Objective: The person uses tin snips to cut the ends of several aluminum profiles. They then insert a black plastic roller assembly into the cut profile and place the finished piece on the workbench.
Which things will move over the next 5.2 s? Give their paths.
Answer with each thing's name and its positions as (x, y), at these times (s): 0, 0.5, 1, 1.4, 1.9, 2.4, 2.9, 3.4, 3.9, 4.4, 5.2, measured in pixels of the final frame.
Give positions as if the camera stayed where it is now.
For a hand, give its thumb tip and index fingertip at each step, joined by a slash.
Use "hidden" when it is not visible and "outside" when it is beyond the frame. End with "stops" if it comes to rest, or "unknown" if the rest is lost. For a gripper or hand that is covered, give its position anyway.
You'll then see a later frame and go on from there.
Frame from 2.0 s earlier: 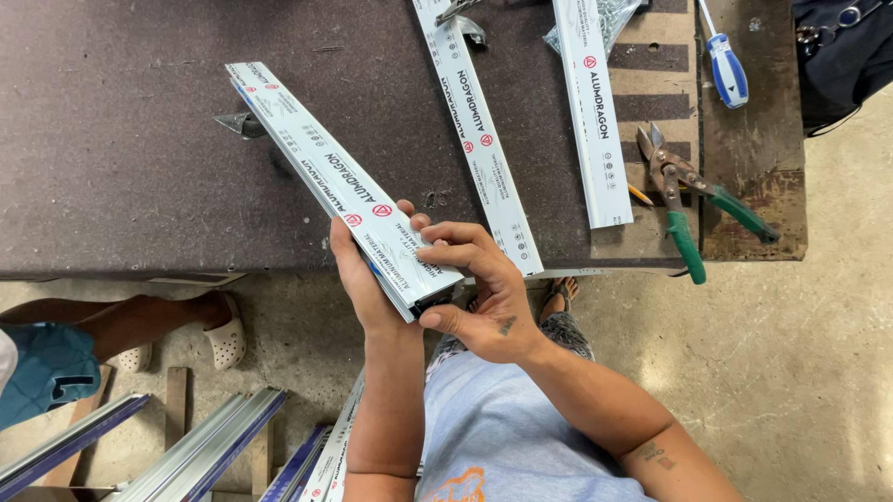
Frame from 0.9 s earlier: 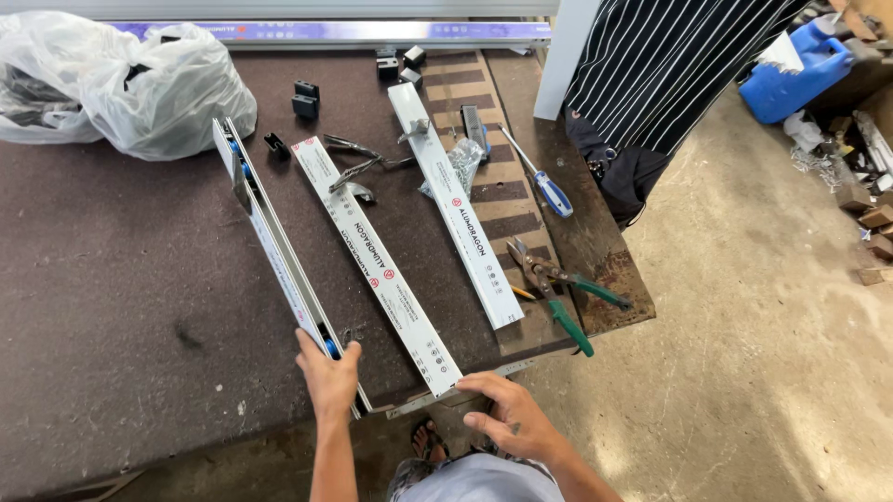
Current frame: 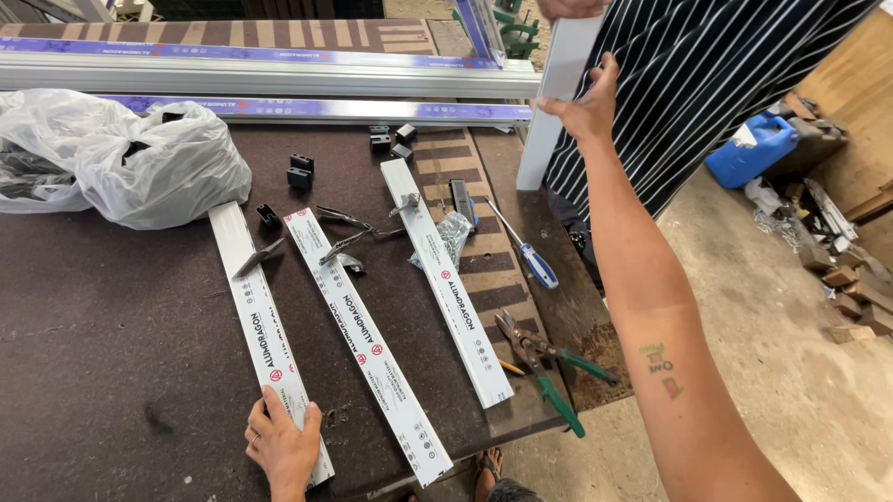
white aluminum profile with metal bracket and fitted rollers: (268, 335) (267, 339) (219, 386) stops
long white aluminum channel profile: (561, 84) (584, 92) (506, 173) (380, 270) (242, 342) (253, 330) (77, 338) (103, 386) (134, 400) (81, 419) (64, 434)
black roller assembly with blue wheels: hidden hidden (628, 51) (499, 455) (423, 462) (412, 470) (479, 477) (485, 451) (480, 452) (459, 430) (464, 441)
left hand: (315, 406)/(263, 389) (309, 403)/(269, 384) (421, 321)/(476, 313) (376, 276)/(424, 283) (291, 352)/(242, 319) (289, 344)/(252, 306) (67, 298)/(47, 266) (152, 380)/(158, 367) (202, 409)/(248, 375) (201, 422)/(251, 378) (220, 443)/(227, 384)
right hand: (539, 100)/(606, 49) (541, 109)/(558, 90) (460, 195)/(482, 156) (377, 247)/(368, 205) (408, 497)/(405, 407) outside/(396, 439) (460, 497)/(461, 474) (498, 490)/(475, 422) (514, 484)/(498, 425) (489, 455)/(471, 408) (494, 466)/(478, 419)

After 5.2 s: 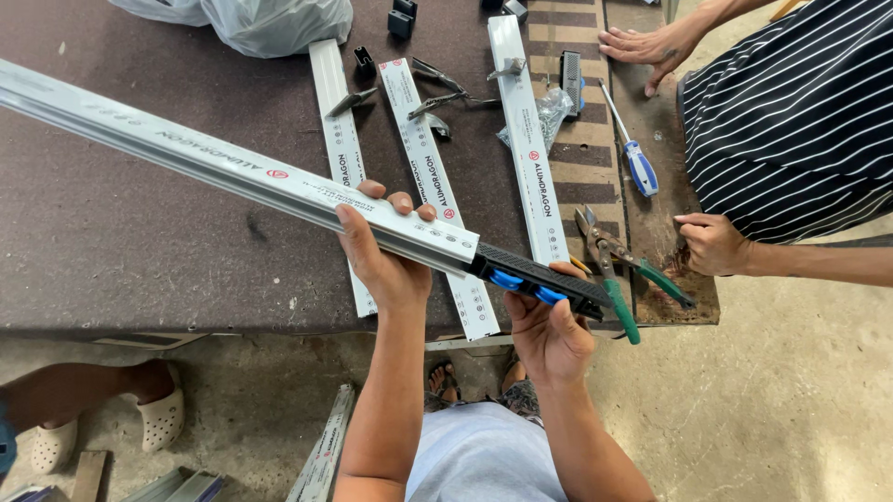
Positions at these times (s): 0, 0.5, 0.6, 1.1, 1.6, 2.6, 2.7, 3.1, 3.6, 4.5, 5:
long white aluminum channel profile: (230, 167) (230, 185) (218, 179) (221, 167) (223, 181) (254, 200) (268, 192) (322, 186) (328, 184) (262, 157) (149, 152)
black roller assembly with blue wheels: (539, 282) (532, 283) (529, 285) (519, 296) (527, 285) (525, 296) (531, 303) (533, 330) (518, 321) (513, 344) (491, 317)
left hand: (342, 213)/(343, 182) (337, 224)/(308, 182) (334, 226)/(308, 180) (331, 226)/(307, 171) (334, 223)/(303, 178) (306, 220)/(336, 201) (317, 215)/(343, 200) (334, 187)/(380, 196) (337, 181)/(381, 196) (309, 194)/(340, 189) (247, 230)/(240, 153)
right hand: (563, 306)/(555, 267) (548, 304)/(547, 266) (548, 307)/(545, 266) (539, 317)/(531, 275) (547, 306)/(539, 267) (525, 333)/(553, 287) (531, 339)/(567, 293) (517, 357)/(543, 325) (488, 330)/(512, 311) (497, 384)/(540, 297) (535, 407)/(533, 286)

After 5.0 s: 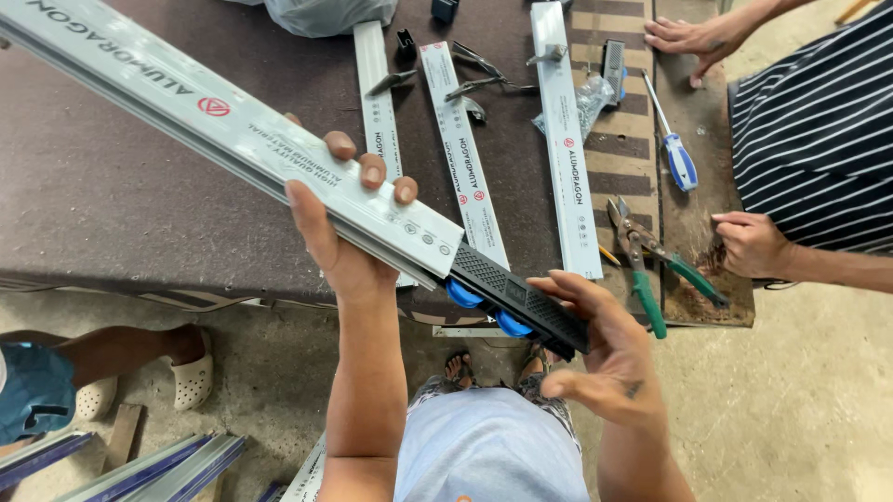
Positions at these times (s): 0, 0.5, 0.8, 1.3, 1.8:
long white aluminum channel profile: (202, 119) (217, 132) (404, 152) (401, 170) (401, 170)
black roller assembly with blue wheels: (516, 301) (570, 325) (545, 296) (506, 227) (428, 215)
blue and white screwdriver: (670, 135) (670, 135) (670, 135) (670, 135) (620, 169)
left hand: (290, 194)/(287, 123) (313, 161)/(228, 150) (446, 231)/(388, 214) (495, 208)/(522, 219) (416, 196)/(428, 204)
right hand: (554, 392)/(560, 275) (589, 354)/(575, 326) (562, 331)/(555, 307) (642, 205)/(617, 212) (656, 229)/(652, 210)

